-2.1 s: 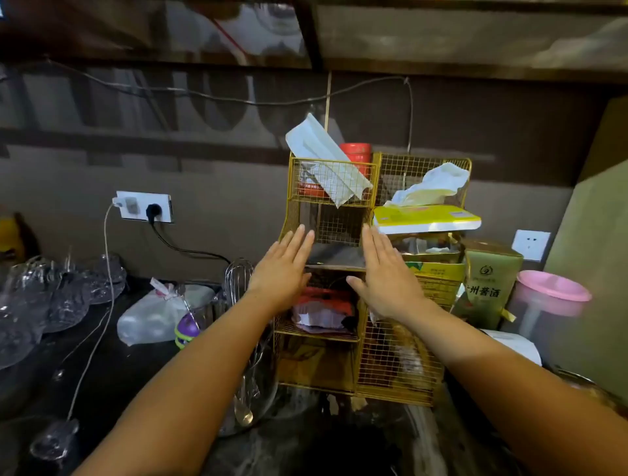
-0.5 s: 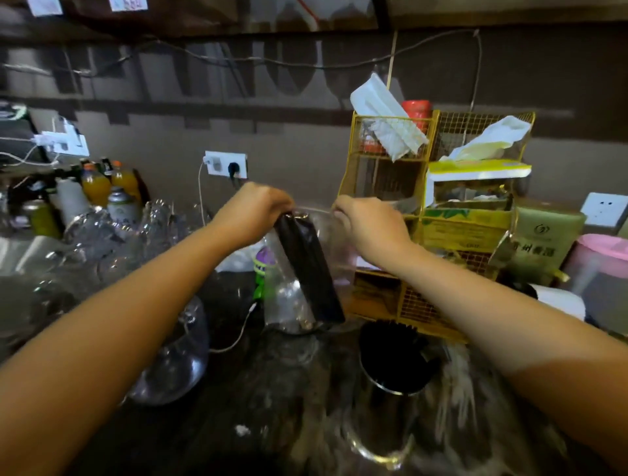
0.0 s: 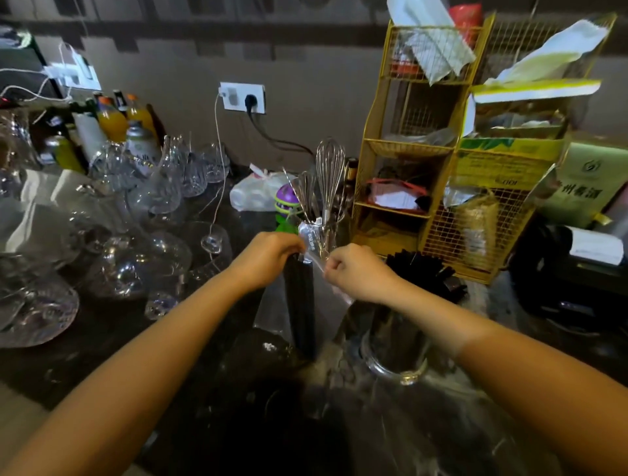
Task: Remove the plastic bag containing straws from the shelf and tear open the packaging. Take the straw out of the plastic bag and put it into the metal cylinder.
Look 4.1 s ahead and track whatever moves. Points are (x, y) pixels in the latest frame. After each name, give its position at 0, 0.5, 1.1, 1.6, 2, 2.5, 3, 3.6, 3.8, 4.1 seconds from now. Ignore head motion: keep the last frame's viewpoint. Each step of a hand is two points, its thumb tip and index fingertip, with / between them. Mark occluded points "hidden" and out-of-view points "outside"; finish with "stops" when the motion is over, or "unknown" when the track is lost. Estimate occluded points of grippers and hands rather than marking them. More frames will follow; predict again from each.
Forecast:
clear plastic zip bag: (302, 302) (317, 336) (319, 339) (320, 341) (335, 328) (339, 316) (322, 292) (326, 254) (358, 228) (403, 244)
bunch of black straws: (300, 306) (313, 338) (317, 349) (317, 352) (331, 343) (336, 325) (308, 299) (335, 278) (358, 258) (385, 258)
left hand: (296, 246)/(303, 246) (313, 260)/(307, 282) (329, 287)/(330, 308) (323, 287)/(328, 308) (326, 285)/(330, 301) (315, 287)/(322, 306) (275, 260)/(282, 283) (314, 209)/(304, 233) (360, 177)/(332, 198) (422, 192)/(404, 203)
right hand: (328, 268)/(328, 285) (307, 285)/(324, 301) (306, 303)/(312, 312) (307, 301)/(325, 315) (324, 284)/(323, 303) (354, 283)/(360, 301) (365, 290)/(375, 301) (379, 251)/(364, 240) (410, 199)/(356, 224) (397, 204)/(381, 208)

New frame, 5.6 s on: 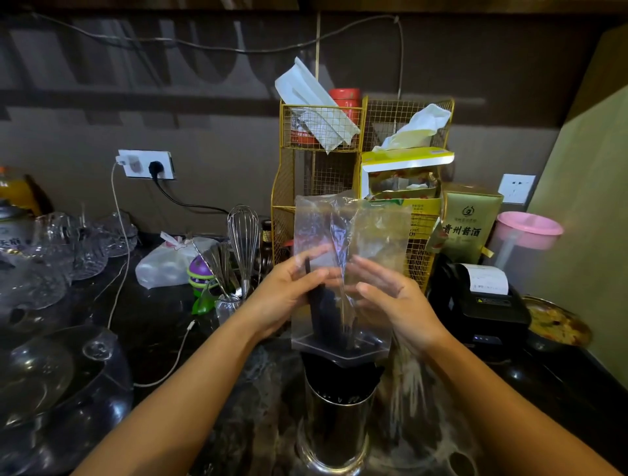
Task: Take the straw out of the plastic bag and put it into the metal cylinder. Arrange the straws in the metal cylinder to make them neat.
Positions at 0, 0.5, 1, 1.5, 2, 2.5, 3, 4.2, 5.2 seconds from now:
clear plastic zip bag: (347, 277) (352, 248) (303, 159) (163, 257) (214, 427) (220, 449) (217, 458) stops
bunch of black straws: (328, 314) (311, 318) (311, 318) (311, 318) (311, 318) (311, 318) (311, 318) (322, 279) (355, 246)
left hand: (327, 274)/(336, 245) (308, 237)/(327, 228) (259, 174)/(271, 171) (126, 254)/(129, 267) (181, 442)/(173, 425) (194, 456)/(200, 423) (258, 351)/(259, 322) (332, 252)/(321, 257) (343, 293)/(357, 287)
right hand: (353, 285)/(352, 253) (373, 245)/(363, 231) (329, 152)/(309, 139) (214, 282)/(204, 291) (241, 438)/(254, 422) outside/(250, 437) (220, 396)/(222, 321) (317, 281)/(311, 274) (344, 231)/(338, 227)

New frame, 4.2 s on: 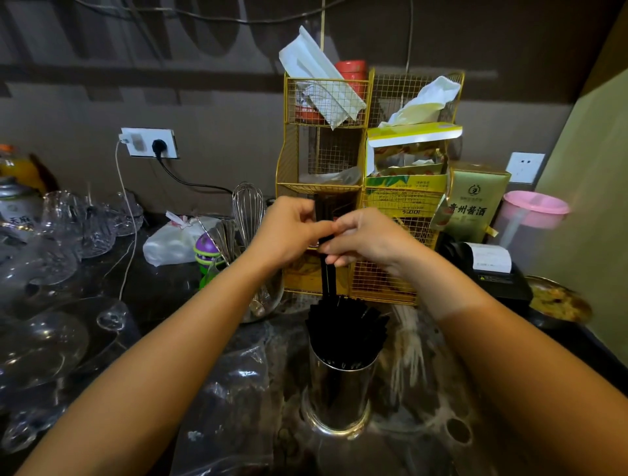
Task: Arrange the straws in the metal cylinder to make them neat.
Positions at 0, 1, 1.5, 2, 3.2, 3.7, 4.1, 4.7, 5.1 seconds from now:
bunch of black straws: (327, 250) (360, 217) (347, 242) (335, 288) (352, 325) (370, 327) (366, 313) (352, 232) (333, 215)
left hand: (337, 224)/(326, 229) (348, 264)/(361, 258) (324, 223)/(328, 183) (348, 251)/(357, 227) (360, 324)/(368, 283) (384, 333)/(378, 322) (380, 302)/(369, 297) (362, 189)/(357, 194) (297, 207)/(299, 200)
right hand: (322, 252)/(316, 246) (350, 203)/(343, 199) (334, 246)/(330, 235) (324, 292)/(317, 284) (384, 292)/(365, 274) (379, 350)/(364, 321) (362, 329)/(365, 320) (351, 284)/(349, 285) (365, 230)/(363, 226)

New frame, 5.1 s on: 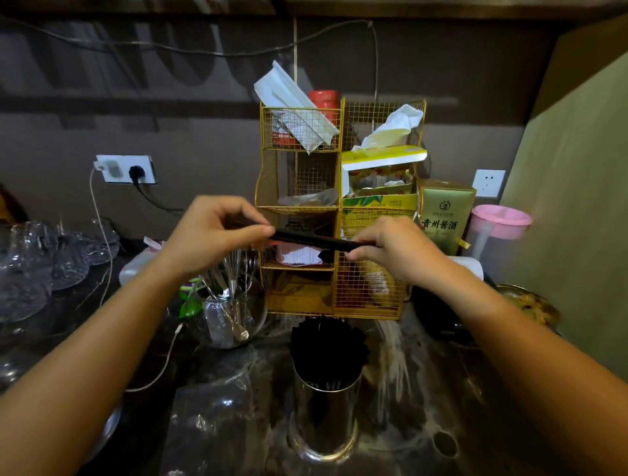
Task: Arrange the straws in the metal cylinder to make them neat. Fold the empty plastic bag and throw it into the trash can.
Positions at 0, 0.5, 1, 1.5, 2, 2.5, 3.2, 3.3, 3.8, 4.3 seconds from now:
clear plastic zip bag: (211, 432) (211, 432) (211, 432) (211, 432) (211, 432) (211, 432) (211, 432) (211, 432) (211, 432) outside
bunch of black straws: (309, 239) (334, 279) (357, 271) (345, 313) (331, 344) (329, 351) stops
left hand: (274, 233)/(275, 227) (358, 272)/(358, 258) (364, 301)/(371, 293) (354, 321)/(357, 315) (341, 332)/(341, 312) (336, 337)/(329, 298) (194, 420)/(187, 356) (180, 450)/(175, 391) outside/(166, 440) (163, 459)/(179, 466)
right hand: (341, 251)/(340, 247) (352, 243)/(349, 232) (339, 225)/(333, 189) (336, 285)/(325, 270) (333, 330)/(322, 304) (324, 349)/(327, 310) (196, 436)/(202, 356) (201, 457)/(203, 382) (263, 468)/(246, 426) (235, 452)/(233, 448)

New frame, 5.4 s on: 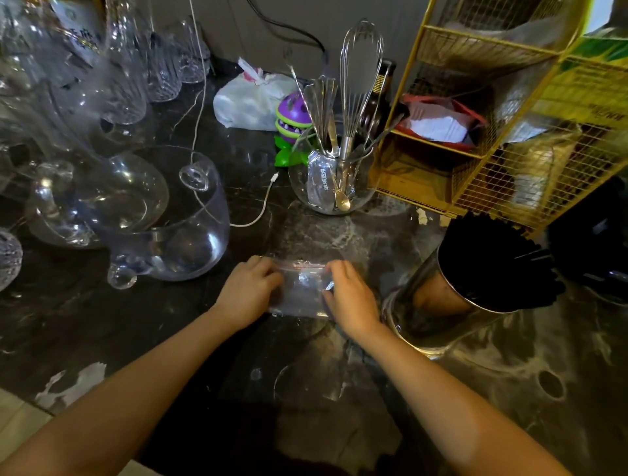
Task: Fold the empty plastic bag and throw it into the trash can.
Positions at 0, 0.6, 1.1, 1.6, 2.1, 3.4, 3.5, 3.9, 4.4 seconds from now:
clear plastic zip bag: (301, 289) (299, 282) (305, 275) (304, 279) (302, 278) outside outside outside outside
left hand: (262, 306)/(273, 290) (265, 329)/(269, 310) (281, 275)/(282, 263) (291, 265)/(287, 264) (288, 276)/(292, 270) outside outside outside outside
right hand: (327, 289)/(324, 270) (326, 329)/(312, 299) (316, 278)/(321, 275) (321, 273)/(332, 283) (319, 280)/(323, 277) outside outside outside outside

